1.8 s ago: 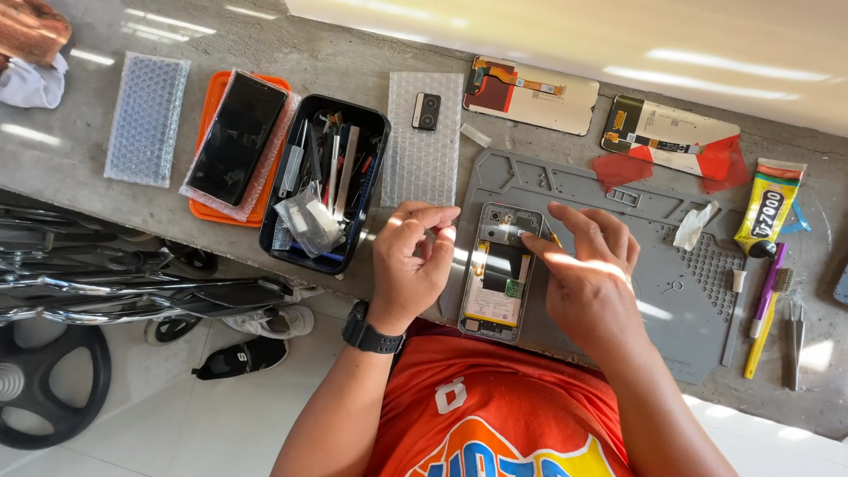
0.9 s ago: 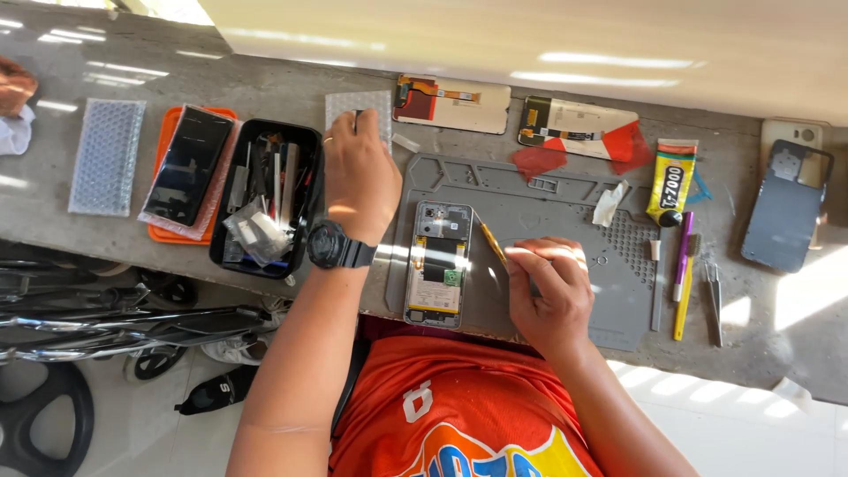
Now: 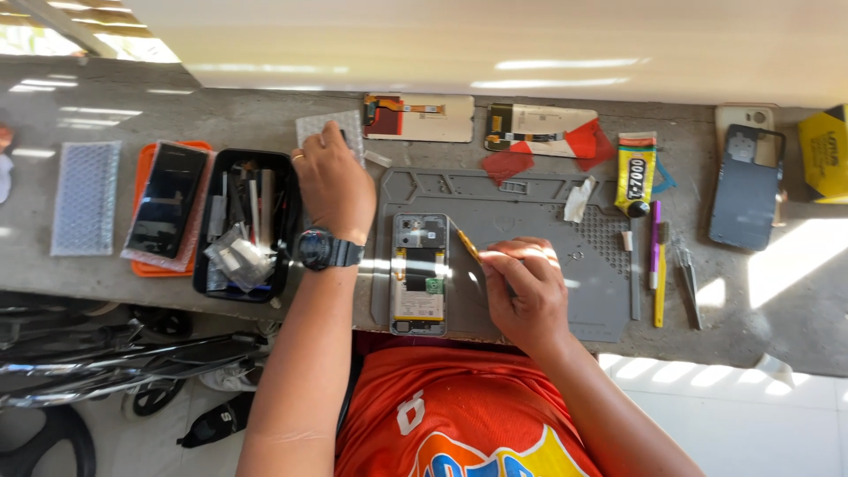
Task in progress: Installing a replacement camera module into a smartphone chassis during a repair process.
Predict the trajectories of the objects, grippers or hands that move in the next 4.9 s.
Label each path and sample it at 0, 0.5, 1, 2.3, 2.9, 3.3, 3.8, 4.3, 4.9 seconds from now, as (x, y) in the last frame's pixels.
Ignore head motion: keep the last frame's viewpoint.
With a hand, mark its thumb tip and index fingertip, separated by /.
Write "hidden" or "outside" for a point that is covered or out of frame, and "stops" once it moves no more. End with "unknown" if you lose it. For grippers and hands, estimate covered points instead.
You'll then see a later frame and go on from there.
small black camera module cover: (341, 136) (355, 141) (358, 145) (452, 272) (457, 273) (463, 276) (465, 276) (465, 279) (456, 276)
left hand: (348, 159)/(335, 136) (342, 148)/(330, 122) (360, 159)/(342, 130) (459, 299)/(449, 238) (462, 299)/(456, 243) (463, 297)/(473, 246) (465, 298)/(467, 244) (471, 302)/(470, 245) (461, 298)/(460, 243)
right hand: (486, 259)/(479, 253) (491, 256)/(481, 251) (490, 258)/(482, 251) (470, 270)/(471, 256) (470, 271)/(471, 256) (467, 274)/(474, 260) (467, 275)/(473, 265) (474, 268)/(476, 264) (477, 267)/(470, 256)

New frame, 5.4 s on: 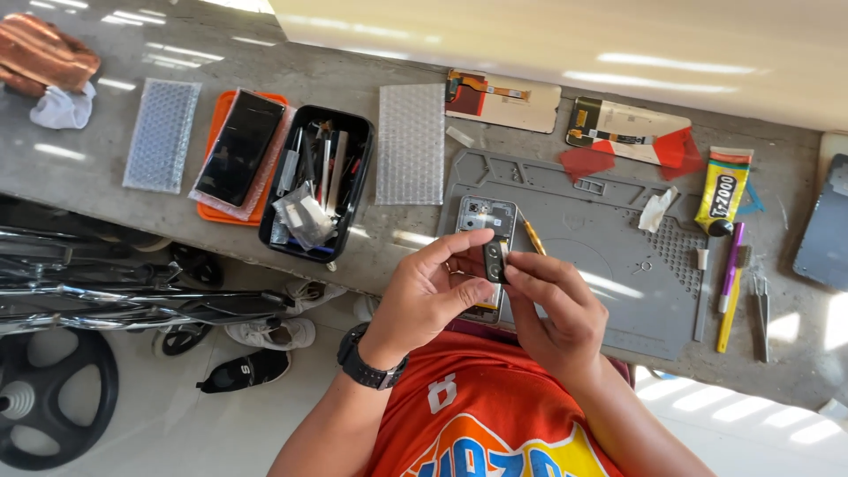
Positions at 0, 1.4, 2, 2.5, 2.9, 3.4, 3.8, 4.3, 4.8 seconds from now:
small black camera module cover: (496, 261) (562, 424) (513, 366) (502, 344) (509, 292) (514, 249) (507, 249) (676, 327) (569, 265)
open smartphone chassis with exposed battery: (480, 257) (480, 257) (480, 257) (480, 257) (480, 257) (484, 259) (484, 258) (547, 338) (529, 275)
left hand: (492, 288)/(488, 229) (564, 461)/(577, 390) (512, 375)/(524, 342) (490, 352)/(513, 326) unknown
right hand: (510, 280)/(506, 271) (559, 464)/(581, 453) (531, 424)/(536, 411) (504, 374)/(557, 358) (568, 412)/(567, 402) (511, 274)/(535, 241) (502, 273)/(534, 239) (663, 352)/(713, 297) (576, 285)/(606, 266)

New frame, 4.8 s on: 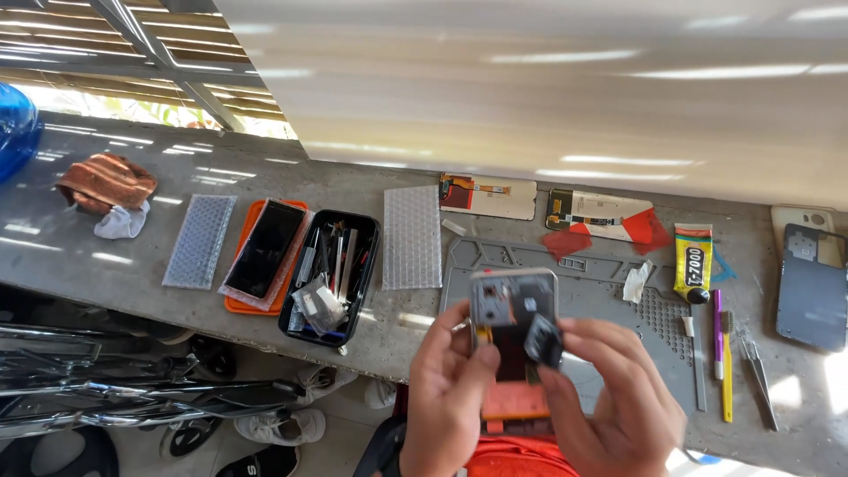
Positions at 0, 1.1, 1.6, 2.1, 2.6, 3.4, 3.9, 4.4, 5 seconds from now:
small black camera module cover: (543, 342) (538, 299) (543, 299) (529, 307) (531, 312) stops
open smartphone chassis with exposed battery: (515, 352) (504, 328) (509, 336) (521, 347) (524, 351) (527, 357) stops
left hand: (495, 350)/(485, 303) (488, 328)/(478, 291) (490, 331)/(484, 293) (506, 336)/(504, 288) (511, 342)/(511, 292) (515, 347)/(517, 297) stops
right hand: (551, 360)/(573, 342) (552, 321)/(559, 281) (534, 332)/(561, 283) (532, 336)/(540, 290) (537, 340)/(544, 292) (529, 338)/(535, 293) stops

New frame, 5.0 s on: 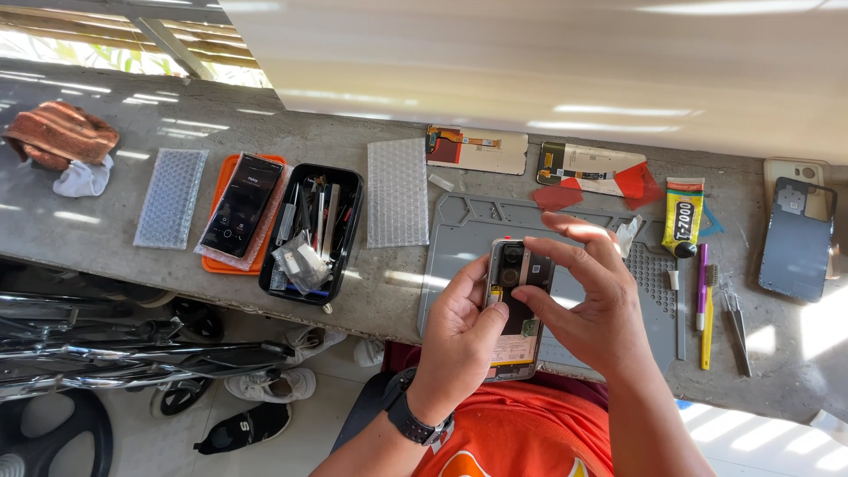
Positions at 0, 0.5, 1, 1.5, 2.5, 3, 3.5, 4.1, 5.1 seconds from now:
small black camera module cover: (514, 266) (512, 267) (509, 268) (509, 268) (499, 268) (494, 262) (493, 263) (494, 265) (509, 279)
left hand: (504, 303)/(506, 249) (502, 297)/(506, 253) (499, 287)/(507, 259) (498, 288)/(506, 260) (493, 283)/(505, 260) (483, 283)/(495, 256) (484, 283)/(495, 256) (482, 282)/(495, 257) (500, 292)/(513, 275)
right hand: (518, 287)/(530, 245) (517, 288)/(526, 247) (520, 291)/(525, 253) (520, 293)/(524, 253) (509, 285)/(511, 254) (509, 283)/(510, 248) (510, 280)/(509, 249) (517, 275)/(524, 234) (517, 262)/(516, 258)

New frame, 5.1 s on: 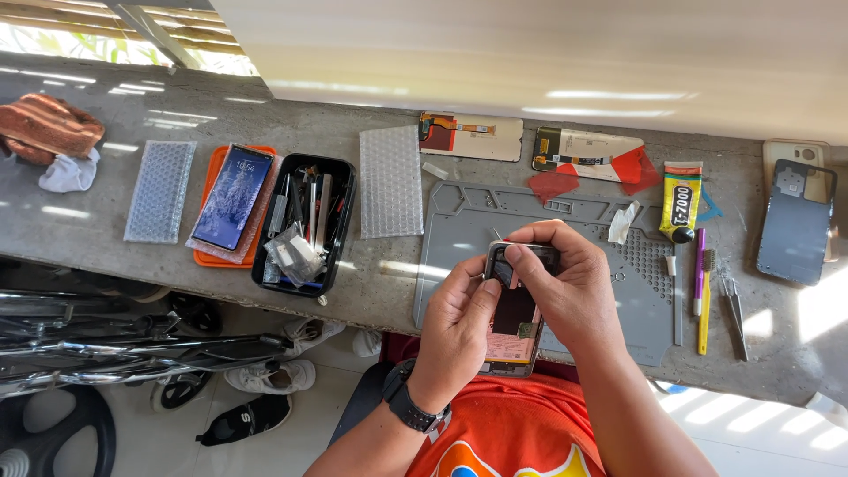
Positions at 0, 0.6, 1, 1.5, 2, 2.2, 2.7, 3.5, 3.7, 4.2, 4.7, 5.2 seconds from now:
small black camera module cover: (504, 268) (474, 272) (445, 275) (441, 281) (438, 282) (440, 280) (422, 277) (409, 267) (407, 262) (422, 254) (443, 249) (458, 247)
open smartphone chassis with exposed battery: (514, 310) (484, 314) (456, 313) (454, 320) (449, 316) (451, 313) (435, 306) (423, 298) (421, 294) (436, 299) (455, 289) (470, 287)
left hand: (494, 281)/(507, 264) (462, 284)/(475, 266) (434, 268)/(449, 270) (420, 270)/(440, 281) (422, 265)/(439, 273) (425, 271)/(440, 272) (405, 272)/(421, 266) (388, 272)/(404, 259) (380, 265)/(394, 250) (403, 264)/(419, 254) (422, 260)/(438, 254) (440, 264)/(452, 261)
right hand: (512, 250)/(510, 246) (479, 254)/(471, 249) (451, 254)/(446, 250) (442, 258)/(434, 256) (445, 271)/(443, 258) (449, 269)/(447, 259) (432, 267)/(431, 256) (424, 258)/(430, 233) (429, 266)/(431, 242) (436, 260)/(443, 247) (445, 262)/(456, 237) (462, 260)/(474, 235)

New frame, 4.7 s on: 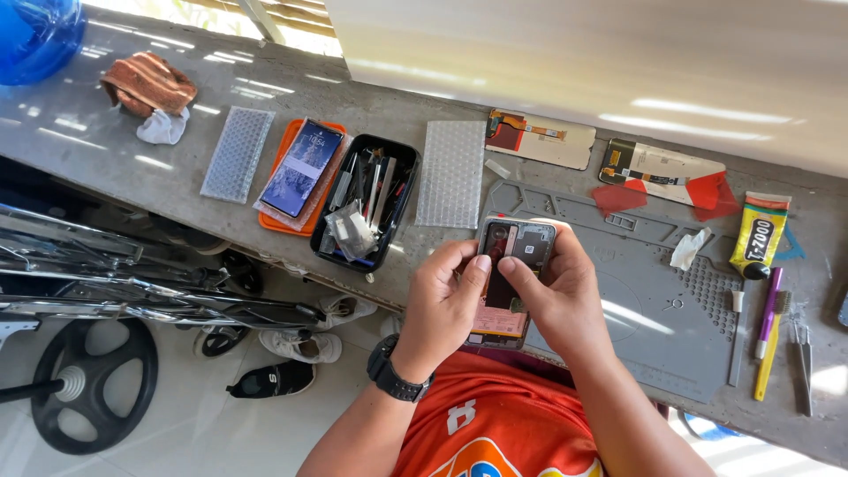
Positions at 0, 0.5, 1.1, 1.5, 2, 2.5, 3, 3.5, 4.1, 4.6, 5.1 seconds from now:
small black camera module cover: (501, 245) (516, 246) (515, 254) (517, 268) (515, 275) (509, 278) (498, 268) (499, 259) (512, 249) (513, 246) (505, 245)
open smartphone chassis with exposed battery: (507, 286) (522, 287) (523, 290) (524, 300) (519, 307) (512, 308) (501, 301) (508, 297) (518, 289) (521, 290) (513, 284)
left hand: (481, 252)/(497, 249) (497, 259)/(509, 258) (493, 245)/(513, 251) (506, 255)/(519, 250) (501, 260)/(517, 255) (501, 258)/(512, 261) (485, 248)/(500, 251) (486, 250)/(501, 242) (496, 261)/(509, 256) (498, 258)/(512, 254) (493, 254)/(504, 251)
right hand: (501, 258)/(515, 236) (517, 260)/(532, 237) (521, 269)/(540, 239) (528, 259)/(532, 247) (528, 261)/(530, 257) (523, 264)/(523, 260) (509, 259)/(514, 245) (511, 262)/(517, 249) (515, 263)/(535, 222) (519, 264)/(545, 222) (514, 257)/(533, 224)

